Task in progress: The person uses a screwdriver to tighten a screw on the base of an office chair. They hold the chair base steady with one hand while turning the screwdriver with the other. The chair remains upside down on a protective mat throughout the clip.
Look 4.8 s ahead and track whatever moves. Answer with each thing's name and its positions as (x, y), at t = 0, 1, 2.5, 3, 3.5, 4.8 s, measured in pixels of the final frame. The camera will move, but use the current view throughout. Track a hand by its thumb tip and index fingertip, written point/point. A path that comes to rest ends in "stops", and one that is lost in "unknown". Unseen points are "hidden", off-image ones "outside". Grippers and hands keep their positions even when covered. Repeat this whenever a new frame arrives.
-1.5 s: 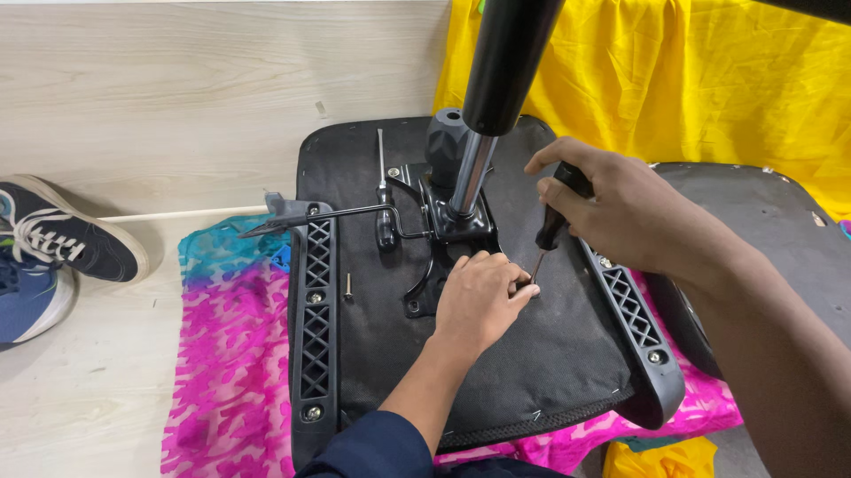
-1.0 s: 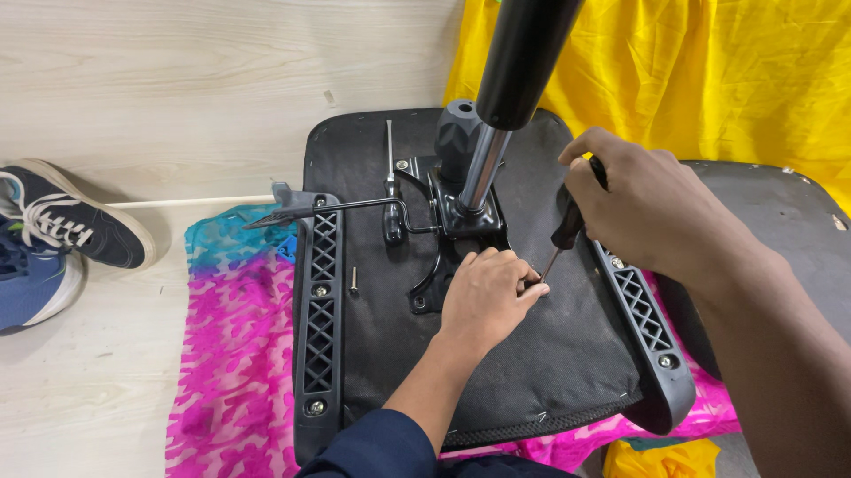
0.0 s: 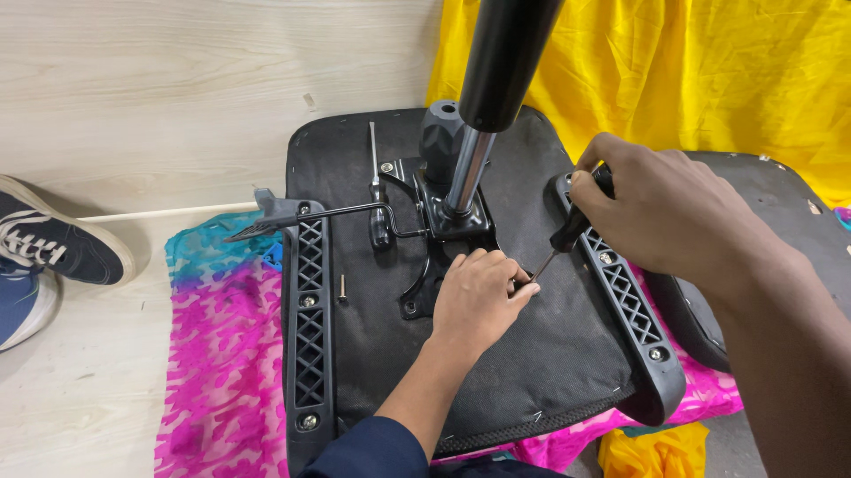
right hand: (577, 180)/(590, 178) (581, 174)/(588, 170) (575, 197)/(586, 181) (581, 188)/(589, 174) (580, 181)/(602, 178) (579, 165)/(598, 170)

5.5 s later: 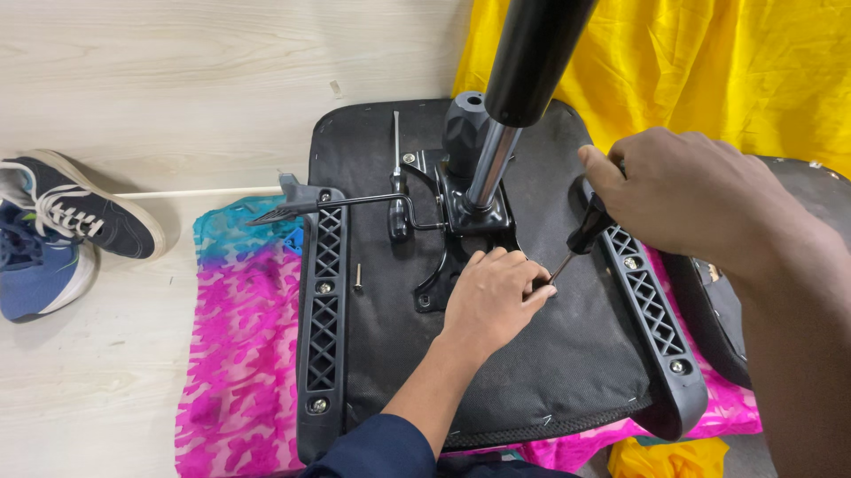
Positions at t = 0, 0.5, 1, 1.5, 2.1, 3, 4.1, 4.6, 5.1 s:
black-handled screwdriver: (589, 230) (600, 230) (593, 230) (598, 228) (589, 227) (603, 229) (606, 224) (592, 221) (595, 231)
right hand: (598, 160)/(640, 202) (603, 160)/(644, 191) (588, 160)/(631, 203) (594, 164)/(632, 186) (569, 182)/(579, 151) (604, 159)/(655, 190) (599, 175)/(645, 140) (597, 158)/(628, 134) (590, 157)/(638, 201)

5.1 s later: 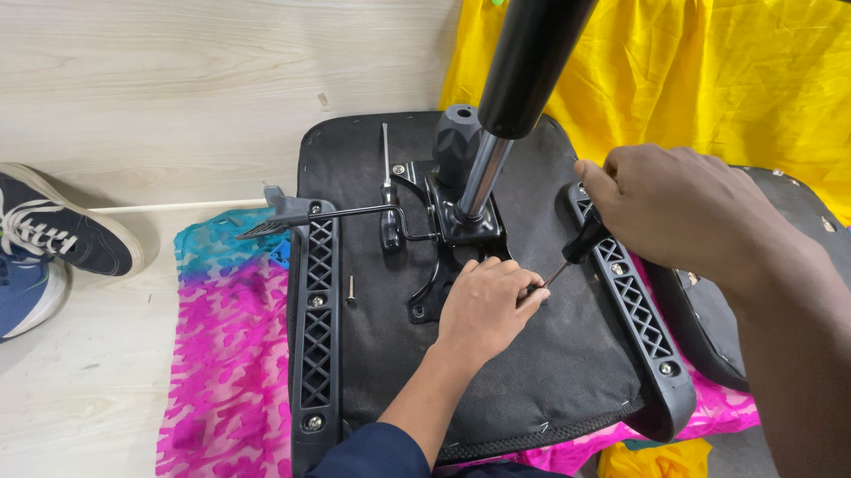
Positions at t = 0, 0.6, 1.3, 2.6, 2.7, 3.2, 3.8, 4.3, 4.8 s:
right hand: (582, 167)/(627, 208) (591, 186)/(622, 197) (585, 201)/(606, 167) (576, 177)/(632, 216) (573, 183)/(608, 192) (577, 170)/(611, 172) (579, 194)/(593, 166) (600, 190)/(616, 171) (604, 194)/(625, 192)

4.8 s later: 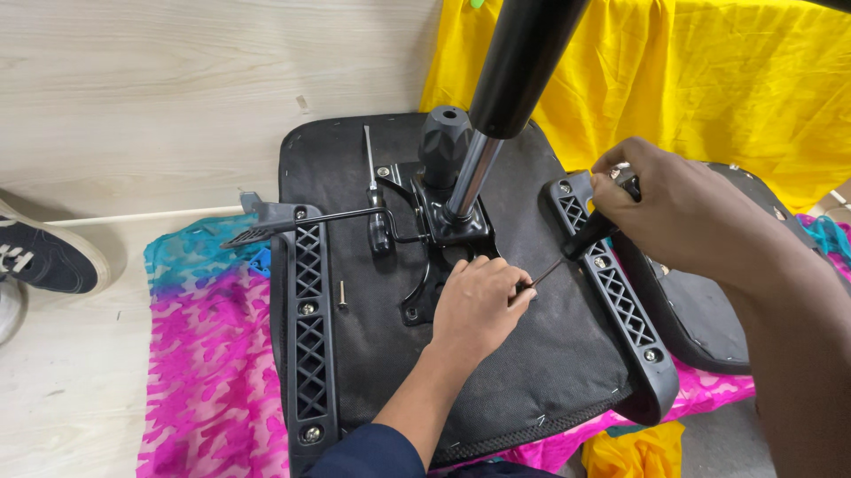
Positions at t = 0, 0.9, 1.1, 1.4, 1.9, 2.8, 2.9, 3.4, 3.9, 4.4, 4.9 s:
black-handled screwdriver: (590, 232) (582, 239) (577, 239) (570, 234) (576, 211) (557, 232) (551, 229) (550, 231) (560, 232) stops
right hand: (598, 192)/(614, 190) (568, 195)/(595, 210) (572, 213)/(579, 191) (557, 161)/(576, 168) (546, 178)/(582, 159) (571, 169)/(559, 171) (568, 173)/(554, 162) (559, 168)/(548, 170) (587, 170)/(561, 174) (584, 167)/(560, 178) (594, 172)/(571, 177)

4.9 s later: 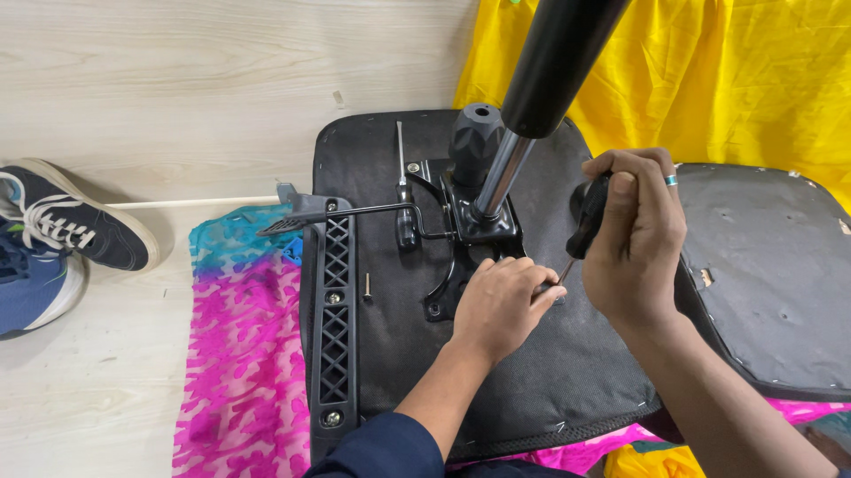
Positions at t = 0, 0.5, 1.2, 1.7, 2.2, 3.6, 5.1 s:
black-handled screwdriver: (585, 231) (585, 234) (576, 234) (574, 243) (568, 243) (612, 234) (589, 234)
right hand: (620, 170)/(597, 175) (622, 164)/(594, 179) (589, 168)/(584, 169) (600, 170)/(582, 183) (581, 187)/(557, 183) (646, 168)/(631, 160) (626, 187)/(598, 174)

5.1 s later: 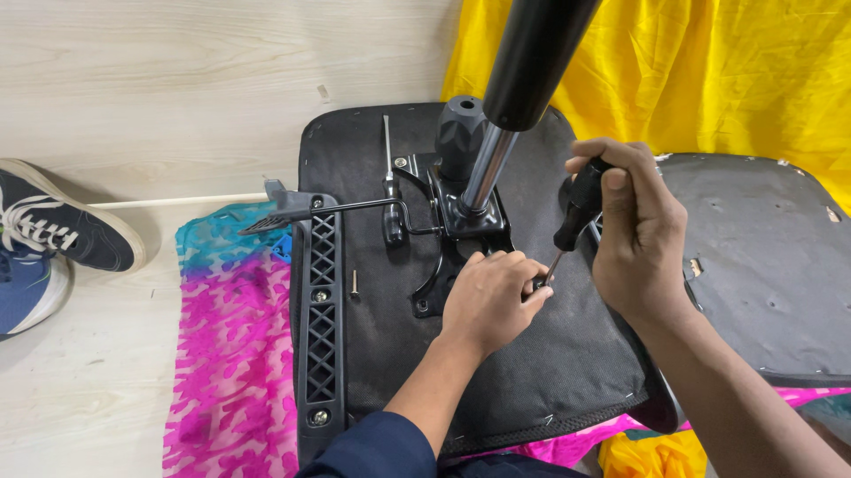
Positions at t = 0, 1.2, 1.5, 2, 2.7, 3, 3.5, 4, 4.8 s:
right hand: (607, 176)/(581, 163) (623, 153)/(590, 163) (629, 160)/(587, 168) (604, 166)/(566, 173) (588, 167)/(580, 164) (618, 159)/(587, 159) (603, 166)/(583, 160) (603, 165)/(587, 162) (625, 151)/(592, 152)

